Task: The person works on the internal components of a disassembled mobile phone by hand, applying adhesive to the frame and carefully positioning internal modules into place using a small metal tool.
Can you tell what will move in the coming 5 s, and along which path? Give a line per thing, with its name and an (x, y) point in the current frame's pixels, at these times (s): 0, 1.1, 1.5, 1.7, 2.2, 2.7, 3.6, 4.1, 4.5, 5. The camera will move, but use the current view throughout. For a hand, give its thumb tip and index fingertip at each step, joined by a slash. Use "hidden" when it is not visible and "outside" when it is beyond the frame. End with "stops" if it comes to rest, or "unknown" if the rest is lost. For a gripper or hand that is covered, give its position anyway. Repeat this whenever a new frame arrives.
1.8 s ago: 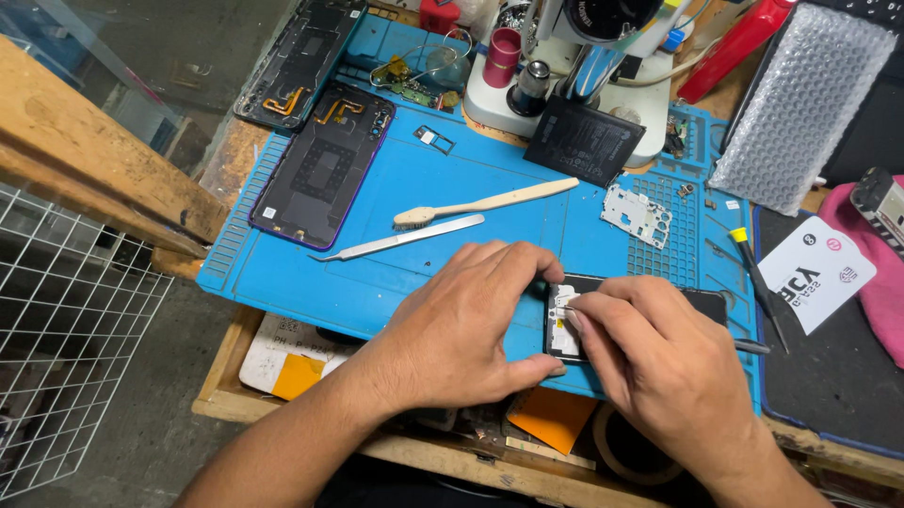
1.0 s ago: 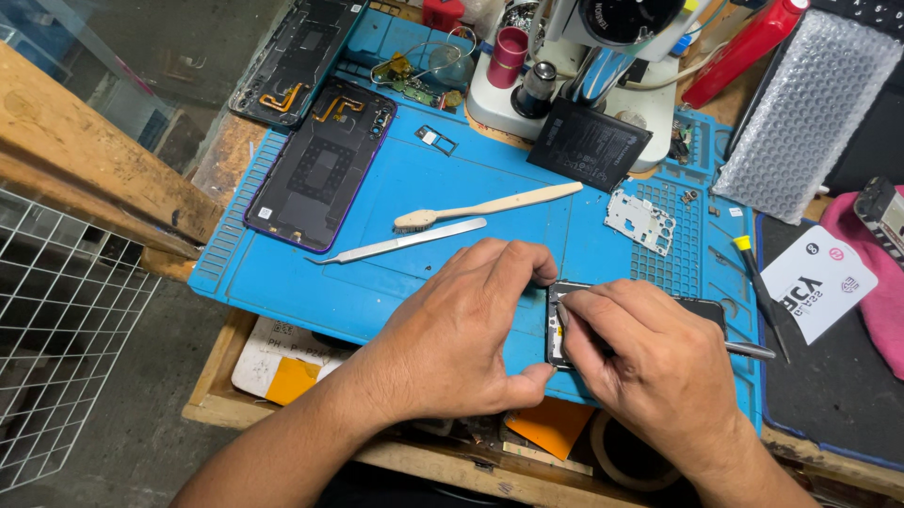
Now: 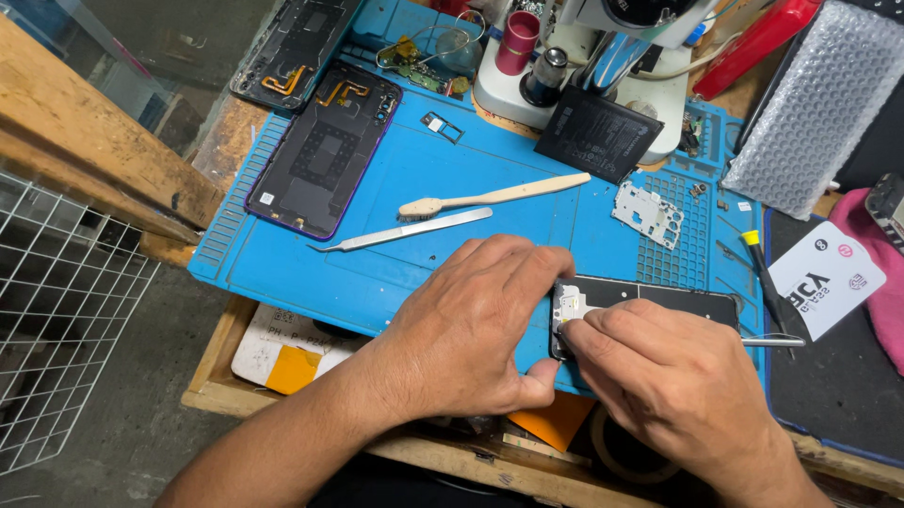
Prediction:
black phone screen panel with white patch: (644, 325) (642, 322) (648, 332) (653, 330) (630, 363) (639, 373) (628, 365) stops
slim metal scraping tool: (685, 339) (677, 340) (769, 322) (756, 311) (810, 412) (707, 281) (683, 291) (673, 288) stops
left hand: (549, 367)/(564, 273) (548, 364)/(563, 306) (545, 361)/(565, 296) (537, 345)/(564, 266) (577, 436)/(552, 308) (660, 479)/(600, 347) (611, 412)/(580, 339) (591, 385)/(580, 339) (586, 375)/(578, 340) (586, 373)/(578, 339)
right hand: (582, 366)/(569, 326) (581, 368)/(572, 337) (638, 378)/(652, 292) (632, 378)/(654, 291) (615, 371)/(687, 342) (603, 270)/(610, 256) (585, 274)/(599, 265) (581, 274)/(599, 268) stops

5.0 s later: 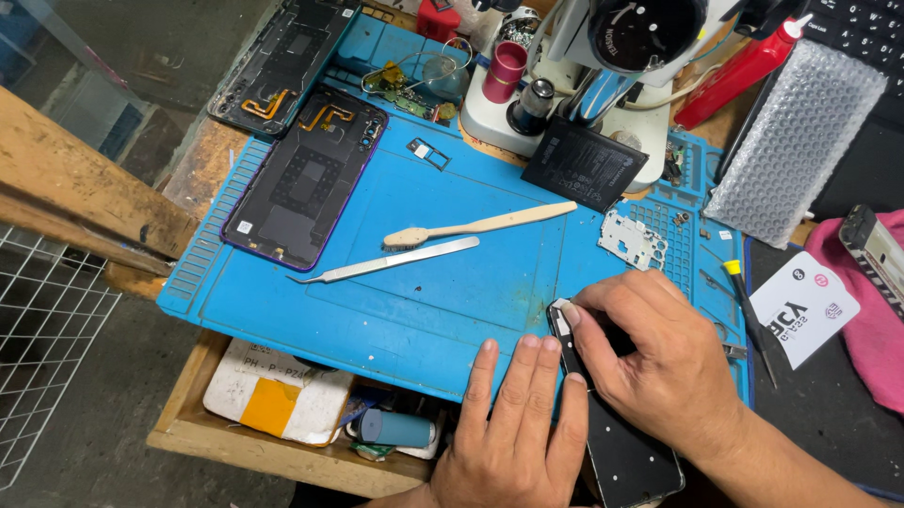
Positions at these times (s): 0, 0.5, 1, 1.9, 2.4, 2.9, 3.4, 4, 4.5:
black phone screen panel with white patch: (613, 402) (612, 399) (610, 397) (609, 399) (608, 399) (594, 402) stops
left hand: (574, 415)/(566, 379) (573, 414)/(566, 378) (573, 414)/(565, 378) (570, 413)/(562, 377) (570, 413)/(563, 378) (548, 424)/(547, 371) (547, 416)/(545, 366) stops

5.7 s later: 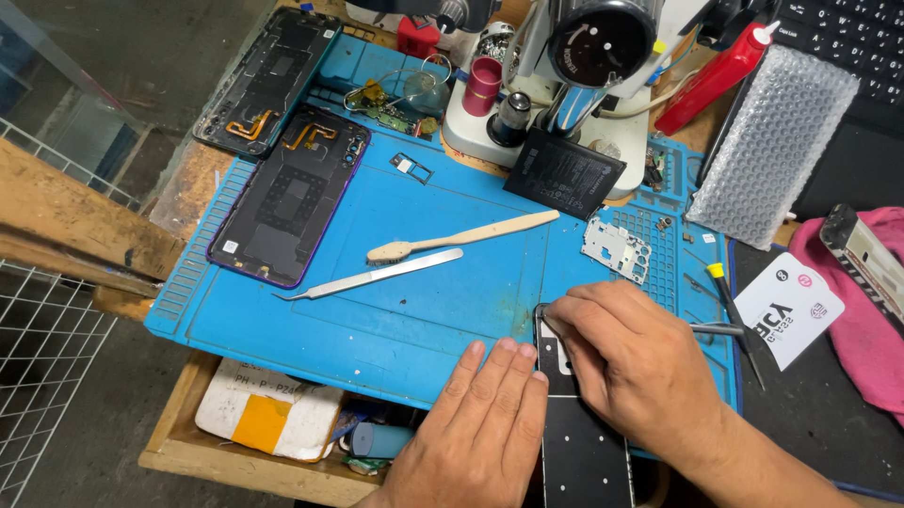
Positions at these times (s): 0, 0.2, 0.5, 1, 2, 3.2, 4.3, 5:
black phone screen panel with white patch: (581, 408) (580, 407) (582, 410) (582, 411) (580, 418) (584, 426) (578, 418) (578, 415)
slim metal scraping tool: (650, 320) (651, 324) (657, 328) (658, 335) (672, 431) (672, 340) (657, 356) (684, 493)
left hand: (531, 422)/(530, 374) (531, 424)/(530, 374) (517, 422)/(521, 354) (538, 465)/(517, 335) outside/(545, 361) outside/(541, 373) outside/(513, 361) outside/(537, 358)
right hand: (558, 329)/(555, 308) (555, 325)/(555, 306) (560, 339)/(556, 313) (561, 356)/(551, 324) (576, 458)/(557, 417) (578, 344)/(576, 323) (556, 370)/(547, 343) outside/(569, 479)

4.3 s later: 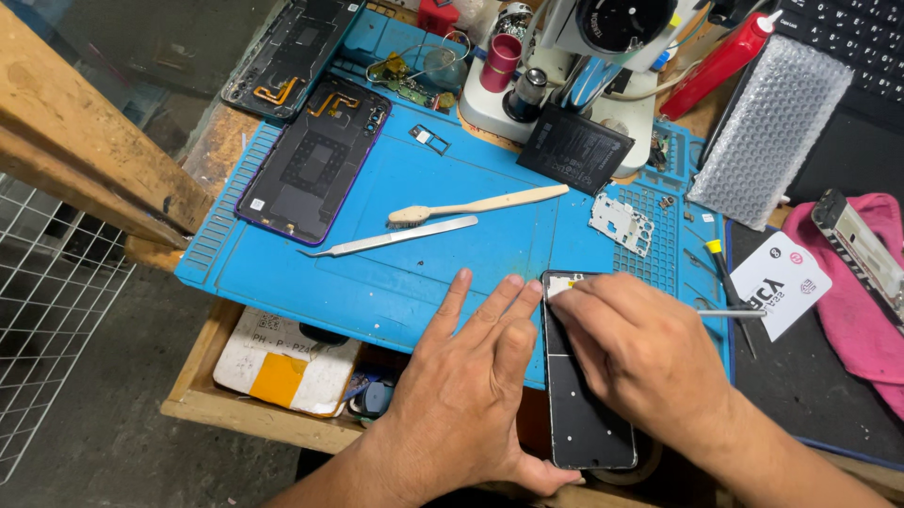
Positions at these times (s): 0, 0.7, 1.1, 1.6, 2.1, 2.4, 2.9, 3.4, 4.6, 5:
black phone screen panel with white patch: (588, 368) (587, 363) (589, 366) (590, 367) (586, 364) (583, 364) (586, 361) (586, 365) (549, 364) (534, 367)
slim metal scraping tool: (664, 309) (685, 438) (698, 360) (662, 288) (657, 291) (666, 357) (681, 440) (701, 375) (793, 368) (725, 332)
left hand: (570, 485)/(528, 314) (576, 489)/(550, 314) (578, 490)/(555, 316) (580, 486)/(530, 340) (572, 481)/(527, 329) (569, 478)/(541, 309) (564, 490)/(548, 315) (571, 496)/(557, 314) (573, 470)/(587, 415) (551, 475)/(476, 376)
right hand: (567, 325)/(560, 298) (591, 459)/(577, 425) (617, 389)/(597, 355) (564, 283)/(569, 272) (562, 298)/(564, 281) (576, 380)/(566, 348) (592, 468)/(575, 437) (653, 402)/(632, 375) (688, 350)/(692, 325) (622, 334)/(616, 310)

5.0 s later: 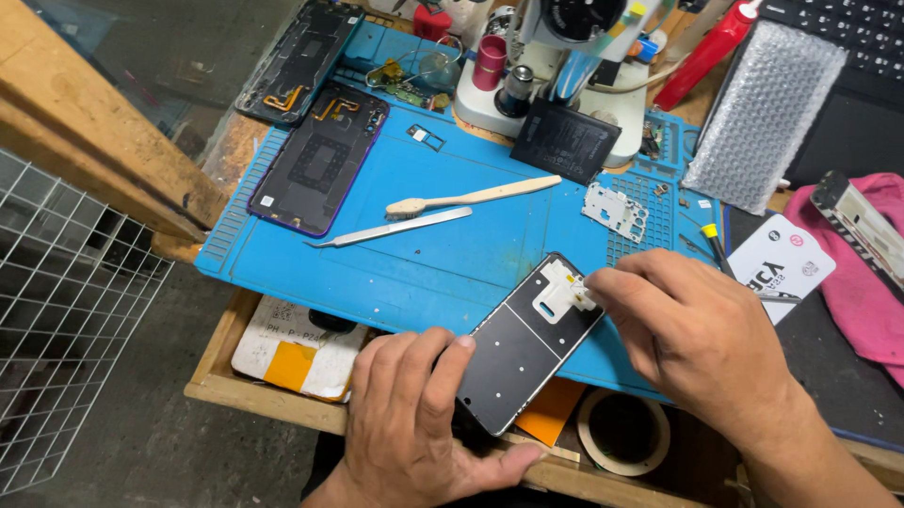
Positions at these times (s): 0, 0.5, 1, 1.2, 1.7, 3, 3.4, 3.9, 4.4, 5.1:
black phone screen panel with white patch: (525, 343) (510, 348) (531, 329) (528, 323) (528, 323) (528, 323) (535, 322) (549, 359) (521, 369) (524, 377)
phone chassis with circuit board and orange ribbon: (862, 234) (862, 234) (883, 235) (891, 242) outside (680, 229) stops
pink cloth: (855, 277) (855, 277) (855, 277) (855, 277) (855, 277) outside outside outside (585, 363) (599, 384)
left hand: (539, 440)/(461, 340) (487, 404)/(442, 289) (495, 393)/(484, 266) (488, 393)/(471, 259) (487, 376)/(462, 249) (498, 390)/(469, 252) (549, 391)/(519, 261) (547, 428)/(564, 319) (504, 407)/(529, 377) (493, 413)/(519, 389)
right hand: (608, 307)/(600, 283) (764, 297)/(770, 263) (862, 283)/outside (858, 277)/(902, 203) (891, 275)/outside outside (857, 280)/(862, 247) (775, 343)/(761, 289) (601, 330)/(559, 269) (629, 384)/(557, 317)

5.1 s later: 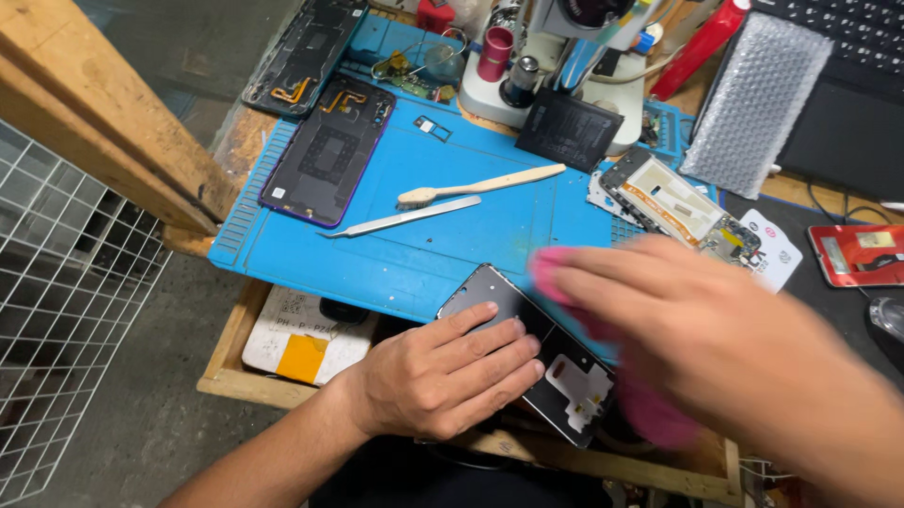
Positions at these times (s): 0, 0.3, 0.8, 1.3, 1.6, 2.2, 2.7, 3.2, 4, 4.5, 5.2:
black phone screen panel with white patch: (534, 353) (530, 352) (548, 334) (601, 326) (607, 327) (603, 324) (578, 293) (579, 303) (569, 288) stops
slim metal scraping tool: (688, 278) (688, 278) (688, 278) (688, 278) (699, 274) (749, 305) (700, 289) (657, 308) (593, 300) stops
pink cloth: (621, 346) (722, 461) (893, 322) (850, 264) (850, 264) (850, 264) (850, 264) (850, 264) hidden hidden hidden
left hand: (506, 388)/(532, 363) (505, 388)/(532, 361) (535, 381)/(557, 340) (610, 377)/(614, 332) (622, 395)/(614, 327) (548, 375)/(566, 245) (566, 368)/(506, 255) (555, 402)/(492, 264) (544, 372)/(482, 262) (541, 372)/(479, 264) (534, 382)/(519, 191)
right hand: (638, 355)/(567, 292) (736, 444)/(670, 394) (803, 429)/(756, 372) (695, 294)/(723, 278) (716, 297)/(739, 270) (774, 320)/(757, 287) (693, 302)/(682, 269) (661, 332)/(628, 276) (522, 296)/(529, 285) (516, 297)/(527, 290) (514, 304)/(522, 295)

